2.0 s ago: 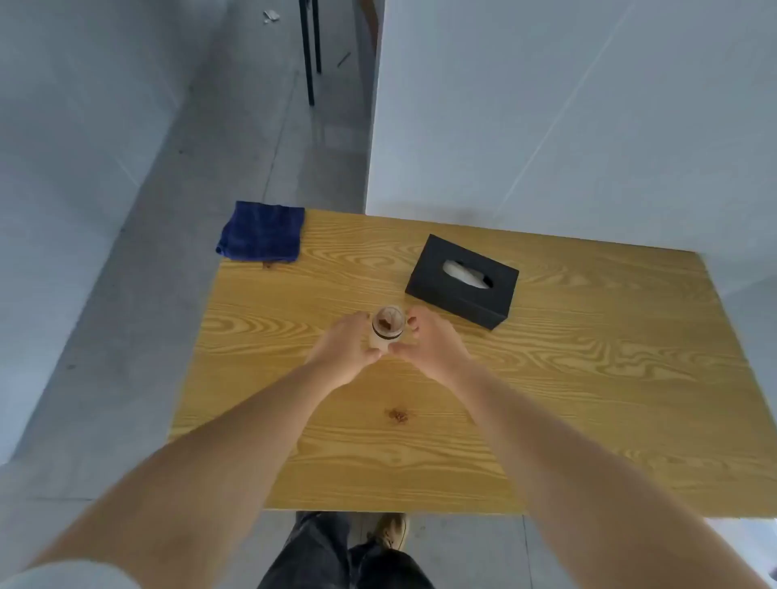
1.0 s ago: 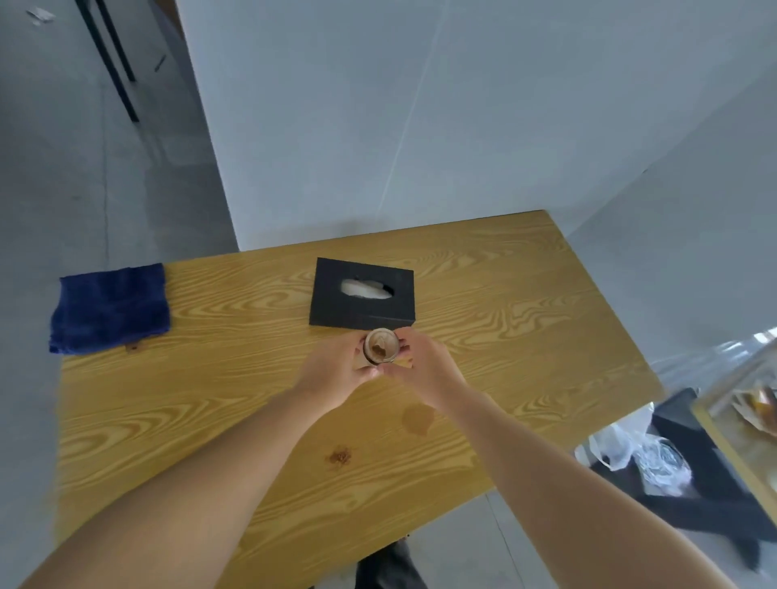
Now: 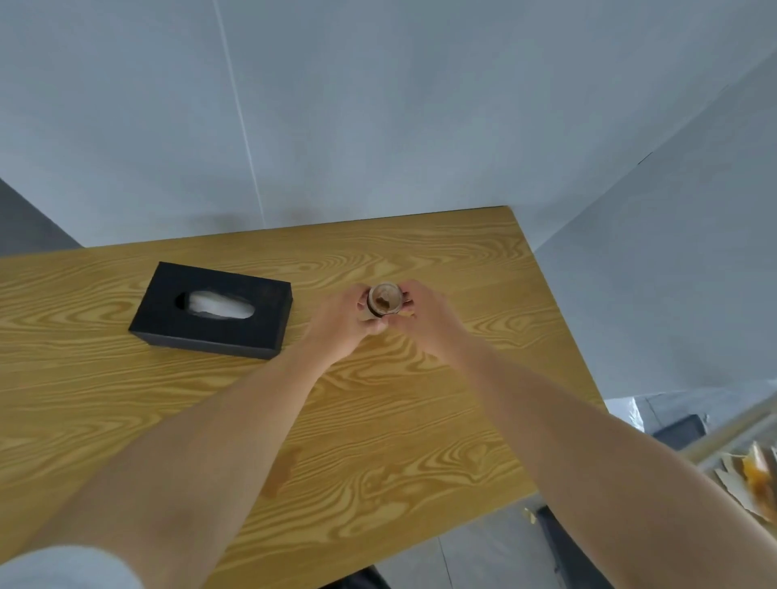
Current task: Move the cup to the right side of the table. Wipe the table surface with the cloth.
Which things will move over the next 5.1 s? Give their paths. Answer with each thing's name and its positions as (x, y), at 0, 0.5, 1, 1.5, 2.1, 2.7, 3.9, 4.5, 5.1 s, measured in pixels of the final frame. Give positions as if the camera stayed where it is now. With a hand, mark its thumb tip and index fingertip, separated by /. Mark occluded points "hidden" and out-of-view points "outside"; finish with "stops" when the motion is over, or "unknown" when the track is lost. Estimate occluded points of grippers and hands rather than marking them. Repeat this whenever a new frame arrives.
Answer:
left hand: (388, 325)/(376, 294) (386, 327)/(371, 295) (320, 324)/(303, 287) outside outside outside outside outside outside
right hand: (384, 321)/(391, 296) (386, 323)/(390, 296) (324, 318)/(343, 258) (31, 367)/(55, 291) outside outside outside outside outside

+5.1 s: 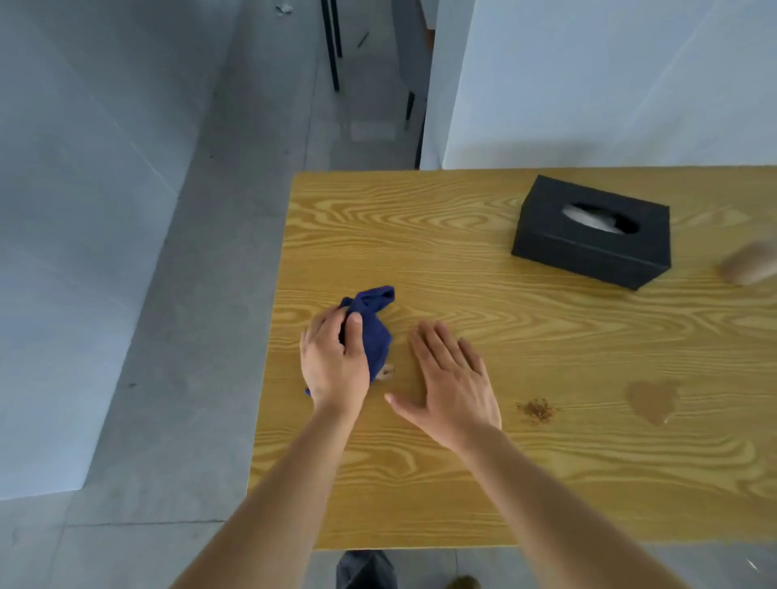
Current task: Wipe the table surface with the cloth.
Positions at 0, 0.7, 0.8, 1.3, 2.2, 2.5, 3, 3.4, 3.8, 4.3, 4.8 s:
dark blue cloth: (362, 334) (398, 277) (404, 273) (406, 247) (432, 433) (447, 484) (471, 554) (562, 348) (482, 271) (509, 335) (540, 464)
left hand: (348, 317)/(351, 315) (343, 305)/(320, 273) (343, 304)/(321, 272) (343, 306)/(321, 274) (364, 370)/(341, 322) (365, 411)/(340, 364) (447, 377)/(424, 330) (460, 371)/(432, 327) stops
right hand: (389, 388)/(416, 326) (364, 275)/(389, 244) (362, 274)/(390, 239) (359, 253)/(386, 211) (386, 441)/(404, 381) (412, 489)/(422, 432) (471, 554)/(451, 522) (583, 329)/(577, 355) (450, 270)/(462, 238) (474, 338)/(479, 295) (509, 469)/(510, 413)

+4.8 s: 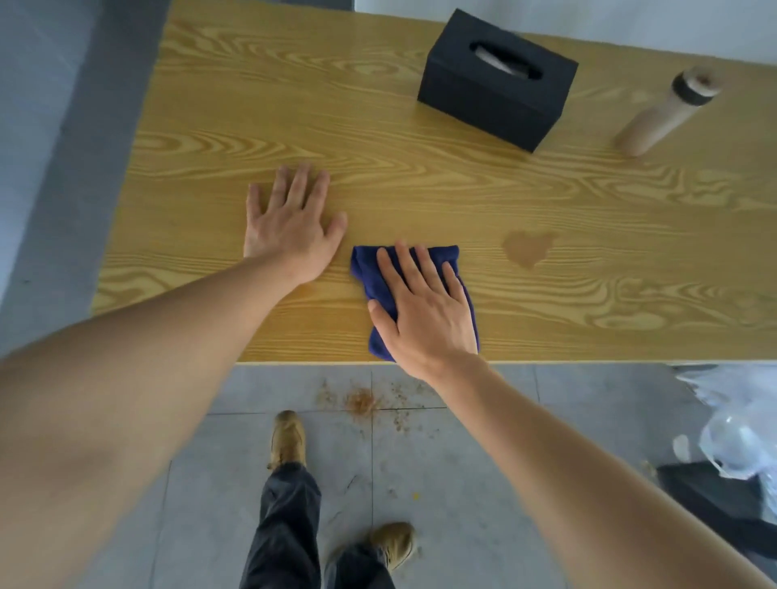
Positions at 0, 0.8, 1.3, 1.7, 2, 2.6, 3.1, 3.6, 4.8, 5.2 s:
dark blue cloth: (413, 299) (517, 226) (471, 173) (501, 211) (522, 258) (527, 332) (604, 329) (572, 178) (586, 311) (605, 356)
left hand: (342, 208)/(319, 169) (439, 236)/(409, 192) (442, 238)/(410, 193) (442, 237)/(411, 193) (440, 238)/(409, 194) (453, 240)/(425, 195) (508, 264)/(484, 219) (510, 264)/(485, 219) (510, 263)/(486, 217) (527, 267)/(487, 219)
right hand: (378, 296)/(388, 250) (531, 211)/(498, 201) (442, 181)/(450, 139) (468, 218)/(480, 171) (494, 255)/(502, 217) (524, 325)/(516, 297) (626, 297)/(583, 310) (564, 164)/(570, 147) (578, 311)/(579, 276) (618, 348)/(592, 323)

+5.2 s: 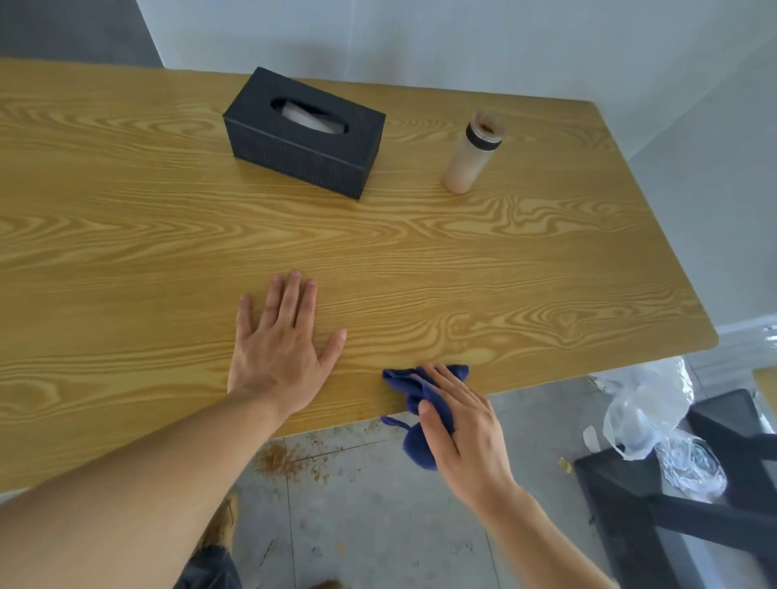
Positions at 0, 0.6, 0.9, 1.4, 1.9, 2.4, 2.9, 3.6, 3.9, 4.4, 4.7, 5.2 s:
dark blue cloth: (422, 407) (439, 238) (451, 261) (467, 326) (378, 354) (215, 397) (88, 381) (5, 178) (26, 134) (81, 157) stops
left hand: (341, 324)/(307, 277) (344, 325)/(307, 273) (344, 325)/(307, 275) (340, 324)/(305, 275) (231, 349)/(212, 303) (42, 462)/(28, 421) outside outside outside outside outside outside
right hand: (429, 398)/(413, 371) (422, 239)/(433, 203) (429, 269)/(442, 228) (442, 339)/(459, 296) (336, 380)/(359, 329) (119, 460)/(142, 406) outside outside outside outside/(5, 46) (13, 76)/(34, 47) outside/(25, 48)

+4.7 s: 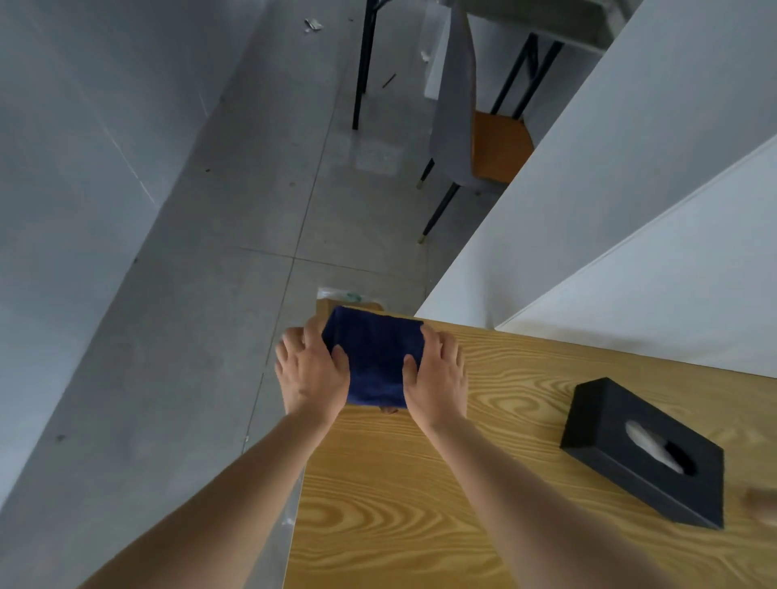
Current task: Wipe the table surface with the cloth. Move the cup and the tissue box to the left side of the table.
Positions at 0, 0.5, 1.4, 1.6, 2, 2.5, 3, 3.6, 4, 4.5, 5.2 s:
beige cup with black band: (762, 505) (762, 505) (762, 505) (762, 505) (762, 505) outside outside (521, 361) (462, 354) (453, 360) (453, 360)
dark blue cloth: (374, 357) (369, 352) (345, 342) stops
left hand: (335, 347)/(316, 321) (372, 361)/(356, 321) outside/(738, 448) outside outside outside outside (539, 398)/(530, 370) (471, 382)/(462, 355) (461, 389)/(430, 358) (644, 498)/(614, 417)
right hand: (411, 356)/(425, 327) (392, 359)/(413, 320) outside outside outside outside outside (542, 395)/(544, 358) (475, 378)/(476, 350) (473, 385)/(490, 333) (695, 517)/(745, 467)

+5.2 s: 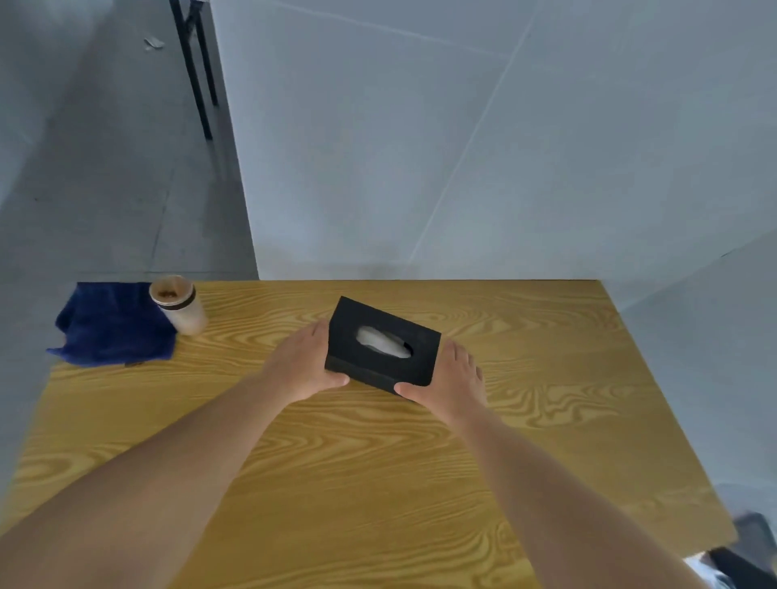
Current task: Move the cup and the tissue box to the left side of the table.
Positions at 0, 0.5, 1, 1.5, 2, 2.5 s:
black tissue box: (382, 346) (382, 345) (328, 315) (311, 299) stops
left hand: (352, 380)/(336, 324) (351, 367)/(341, 326) (303, 340)/(281, 311) (286, 326)/(260, 305) (287, 319)/(262, 299) (286, 325)/(241, 290)
right hand: (396, 385)/(446, 341) (395, 385)/(420, 359) (353, 348)/(368, 316) (338, 327)/(350, 294) (341, 320)/(351, 291) (337, 319)/(370, 287)

